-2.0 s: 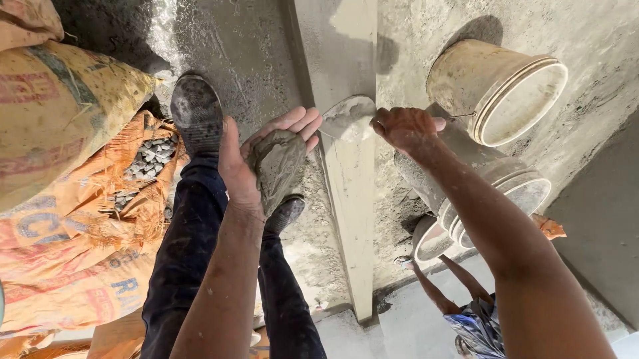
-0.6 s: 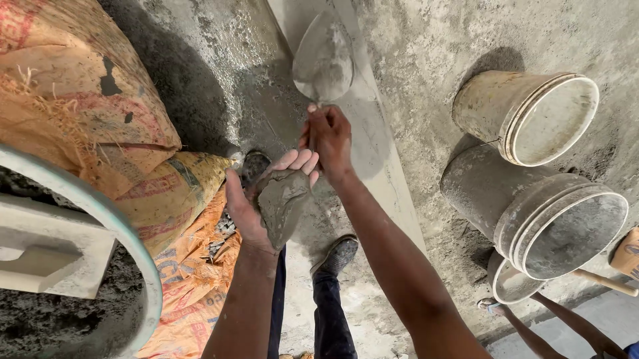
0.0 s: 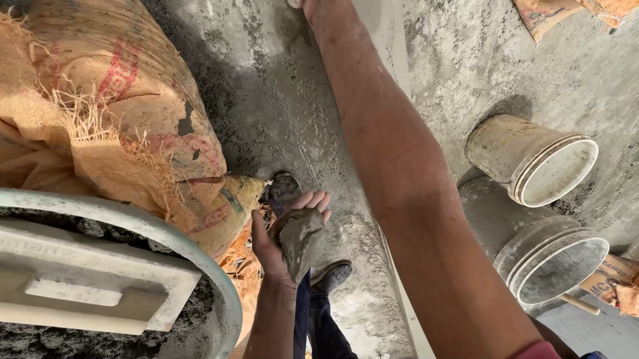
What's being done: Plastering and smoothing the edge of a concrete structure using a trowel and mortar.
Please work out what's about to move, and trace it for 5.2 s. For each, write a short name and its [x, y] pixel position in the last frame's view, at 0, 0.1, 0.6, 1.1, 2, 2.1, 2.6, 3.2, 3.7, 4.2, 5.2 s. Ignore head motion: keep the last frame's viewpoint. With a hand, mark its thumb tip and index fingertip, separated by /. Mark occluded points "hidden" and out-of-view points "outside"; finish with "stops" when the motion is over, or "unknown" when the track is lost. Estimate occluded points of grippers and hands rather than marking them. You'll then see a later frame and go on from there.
steel trowel with rounded blade: [374, 123] [373, 124] [371, 129] [399, 235] [376, 341] [369, 325] [441, 332] [420, 344] [516, 341] outside [418, 250]
lump of wet gray mortar: [301, 239] [301, 246] [322, 287] [384, 332] outside outside outside outside [558, 342] [558, 342] hidden
left hand: [250, 213]/[308, 194] [252, 216]/[311, 200] [272, 246]/[318, 239] [335, 276]/[353, 274] [434, 315]/[444, 315] [440, 313]/[452, 315] [491, 336]/[476, 318] [464, 304]/[447, 266] [450, 330]/[435, 297] [428, 333]/[413, 301] [364, 315]/[342, 288]
right hand: outside outside [354, 148]/[341, 144] [386, 246]/[376, 241] outside [371, 354]/[361, 354] [432, 351]/[423, 345] outside [496, 348]/[495, 350] outside [412, 271]/[398, 270]

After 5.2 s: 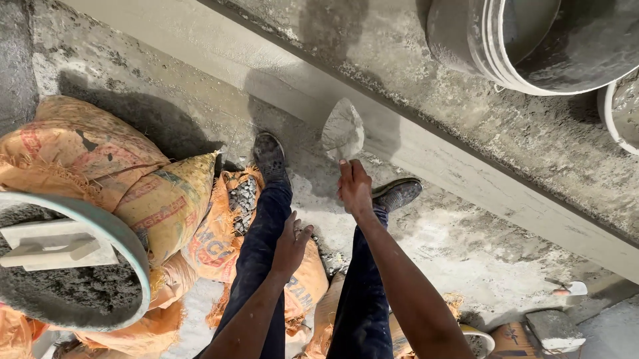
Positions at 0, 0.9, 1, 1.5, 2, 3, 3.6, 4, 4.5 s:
steel trowel with rounded blade: [342, 136] [405, 171] [437, 187] [347, 144] [415, 180] [512, 217] [383, 168] [505, 222] [332, 133]
left hand: [311, 227]/[296, 213] [301, 241]/[291, 226] [310, 240]/[301, 224] [333, 254]/[322, 239] [332, 251]/[324, 236] [346, 267]/[343, 253] [351, 254]/[343, 238] [355, 253]/[347, 237] [349, 259]/[343, 245]
right hand: [343, 162]/[340, 169] [397, 187]/[392, 190] [425, 206]/[419, 206] [337, 164]/[333, 163] [404, 204]/[403, 202] [496, 228]/[485, 228] [388, 192]/[387, 198] [491, 234]/[482, 235] [327, 158]/[325, 160]

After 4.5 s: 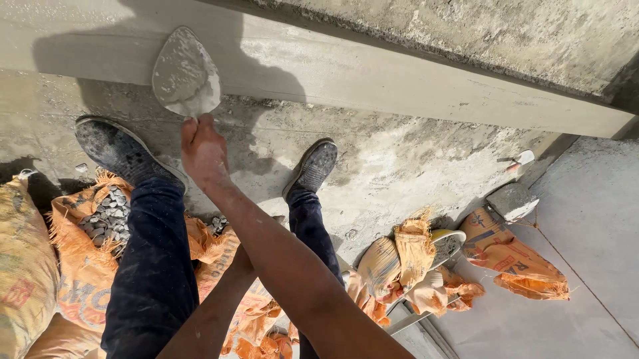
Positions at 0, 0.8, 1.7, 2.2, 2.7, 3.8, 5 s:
steel trowel with rounded blade: [187, 80] [80, 55] [29, 8] hidden hidden hidden [147, 156]
left hand: [290, 236]/[279, 220] [259, 219]/[247, 198] [216, 155]/[219, 131] [115, 121]/[130, 105] [84, 106]/[110, 94] [62, 97]/[95, 83] outside
right hand: [196, 121]/[199, 124] [77, 95]/[75, 107] [42, 40]/[34, 57] outside outside unknown

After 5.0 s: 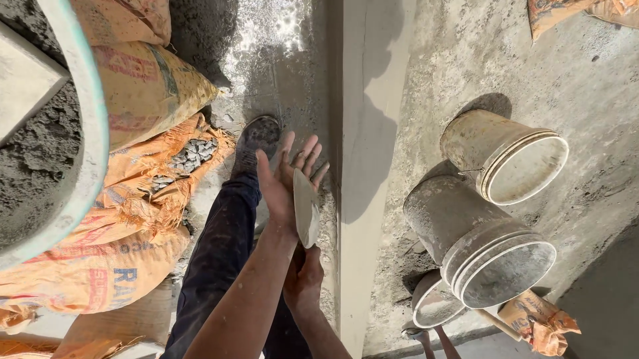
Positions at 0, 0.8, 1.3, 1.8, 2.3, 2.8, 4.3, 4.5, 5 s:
steel trowel with rounded blade: [306, 212] [312, 239] [360, 211] [326, 233] [340, 224] [335, 248] [372, 180] [356, 190] [379, 180]
left hand: [255, 155]/[290, 133] [276, 155]/[324, 142] [308, 163]/[346, 151] [305, 160]/[314, 138] [285, 154]/[307, 134] [271, 148]/[311, 126] [331, 168]/[350, 167] [329, 169]/[334, 171] [310, 160]/[353, 157]
right hand: [294, 254]/[300, 253] [332, 264]/[313, 278] [352, 247]/[349, 251] [329, 268]/[325, 275] [327, 268]/[319, 259] [322, 274]/[327, 270] [368, 198]/[370, 195] [363, 202]/[361, 196] [367, 200]/[371, 195]

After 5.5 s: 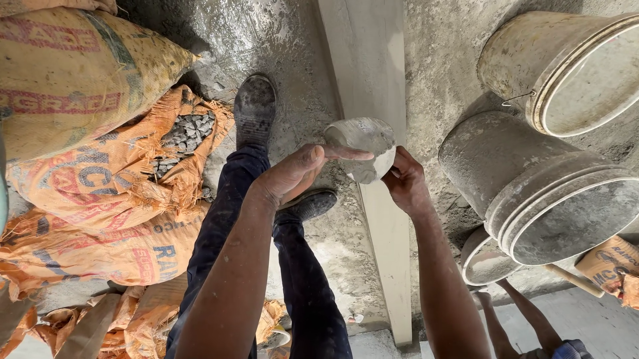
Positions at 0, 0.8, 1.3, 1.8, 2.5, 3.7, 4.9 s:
steel trowel with rounded blade: [363, 151] [380, 144] [355, 156] [388, 142] [367, 146] [387, 122] outside
left hand: [313, 149]/[360, 160] [282, 143]/[338, 157] [310, 168]/[353, 175] [235, 109]/[316, 92] [236, 112]/[319, 85] [278, 110]/[378, 110] [266, 82]/[316, 71]
right hand: [375, 171]/[371, 161] [386, 171]/[384, 160] [372, 183]/[369, 172] [385, 155]/[387, 149] [352, 162]/[356, 151] [369, 137]/[379, 129] [411, 53]/[427, 52]

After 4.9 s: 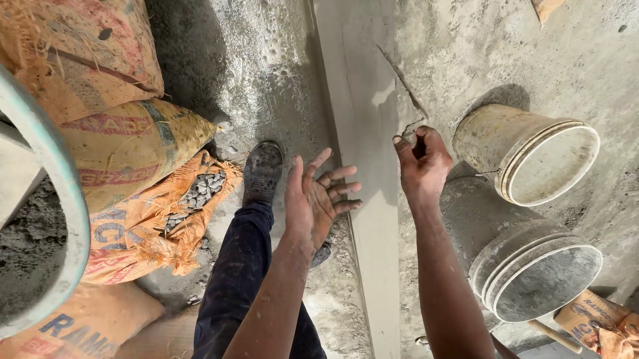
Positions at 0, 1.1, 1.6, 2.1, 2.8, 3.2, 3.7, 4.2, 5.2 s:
steel trowel with rounded blade: [407, 92] hidden outside outside outside outside [395, 200] [354, 142] [378, 353]
left hand: [291, 159]/[329, 149] [297, 95]/[321, 101] [303, 90]/[329, 96] [295, 86]/[322, 90] [287, 89]/[319, 94] [282, 92]/[313, 96] [312, 155]/[331, 146] [288, 201]/[287, 181] [307, 311]/[291, 290]

